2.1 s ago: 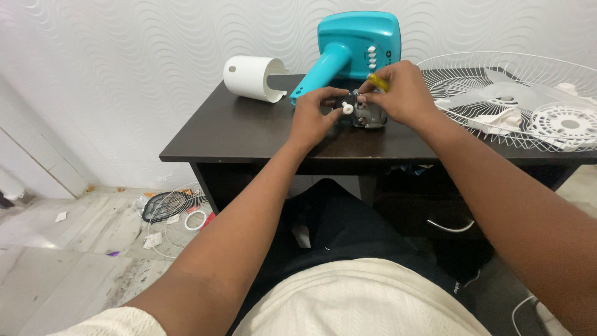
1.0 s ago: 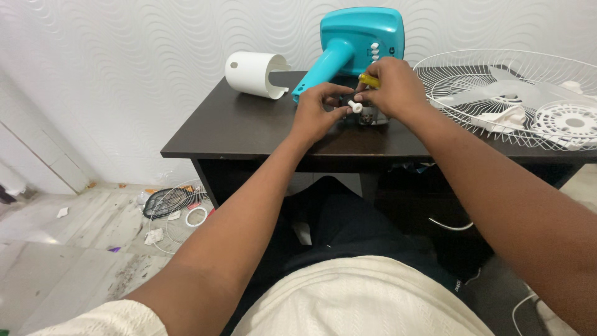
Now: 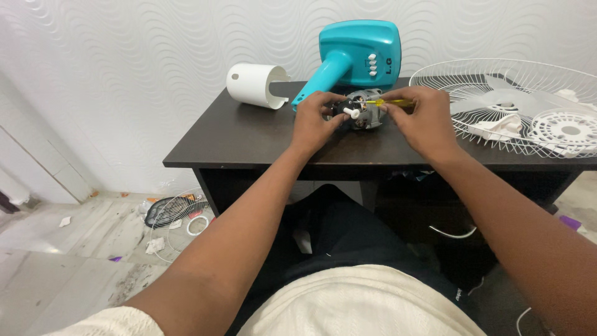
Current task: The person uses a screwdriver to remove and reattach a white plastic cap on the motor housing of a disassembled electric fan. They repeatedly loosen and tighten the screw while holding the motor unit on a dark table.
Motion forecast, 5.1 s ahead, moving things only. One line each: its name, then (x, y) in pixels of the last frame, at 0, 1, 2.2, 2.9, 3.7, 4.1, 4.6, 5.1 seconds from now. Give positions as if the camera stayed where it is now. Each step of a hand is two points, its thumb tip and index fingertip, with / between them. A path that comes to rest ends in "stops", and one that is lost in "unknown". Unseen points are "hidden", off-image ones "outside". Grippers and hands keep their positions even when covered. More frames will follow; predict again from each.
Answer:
yellow screwdriver: (387, 102) (370, 107) (374, 104) (369, 104) (374, 101) (376, 99) (370, 99) (366, 92)
metal fan motor unit: (359, 110) (359, 110) (357, 109) (357, 108) (357, 107) (355, 107) (356, 109) (346, 103)
left hand: (346, 117)/(344, 98) (346, 118)/(344, 98) (347, 117)/(344, 96) (348, 119)/(345, 96) (347, 119)/(345, 96) (344, 123)/(342, 100) (333, 102)/(331, 96) (356, 97)/(373, 100)
right hand: (384, 105)/(382, 95) (377, 103)/(382, 107) (380, 112)/(382, 95) (374, 101)/(390, 108) (369, 107)/(378, 97) (382, 106)/(382, 92) (380, 100)/(377, 81) (372, 94)/(376, 85)

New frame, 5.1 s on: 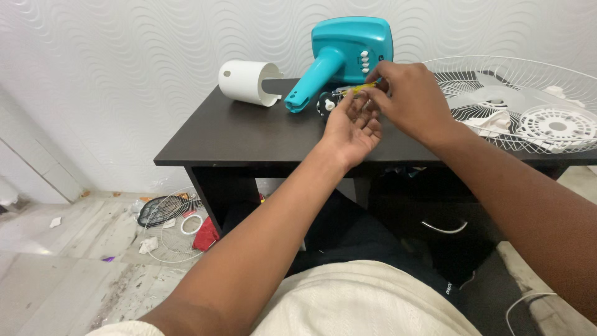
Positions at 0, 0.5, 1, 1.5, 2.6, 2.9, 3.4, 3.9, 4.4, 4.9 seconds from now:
yellow screwdriver: (360, 88) (351, 95) (340, 110) (323, 98) (325, 97) (326, 97) (326, 97) (326, 97) (323, 93) (320, 89)
left hand: (350, 92)/(367, 96) (343, 89)/(361, 94) (339, 107)/(354, 112) (325, 100)/(318, 109) (329, 96)/(318, 109) (331, 95)/(319, 108) (332, 96)/(319, 110) (332, 97)/(320, 108) (322, 99)/(322, 93) (314, 88)/(317, 78)
right hand: (365, 89)/(370, 81) (353, 101)/(368, 99) (355, 102)/(363, 72) (351, 120)/(359, 84) stops

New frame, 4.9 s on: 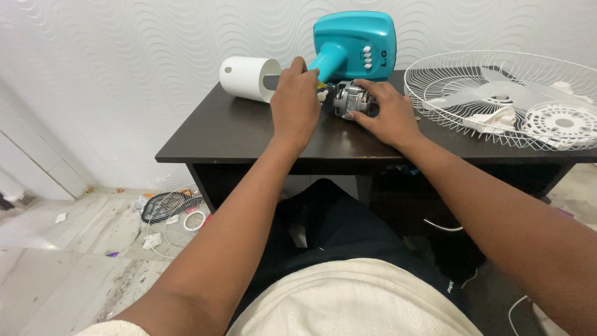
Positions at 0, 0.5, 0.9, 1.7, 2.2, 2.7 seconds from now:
yellow screwdriver: (320, 85) (323, 85) (321, 86) (337, 87) (373, 80) (379, 92)
metal fan motor unit: (349, 100) (350, 98) (330, 98) (330, 98) (347, 98) (353, 99)
left hand: (313, 85)/(316, 74) (322, 90)/(330, 64) (324, 91)/(326, 62) (340, 97)/(325, 74) (336, 120)/(335, 94) (342, 115)/(338, 85)
right hand: (351, 117)/(357, 81) (354, 107)/(360, 71) (334, 90)/(325, 82) (335, 98)/(333, 83) (363, 81)/(363, 73) (371, 96)/(368, 86)

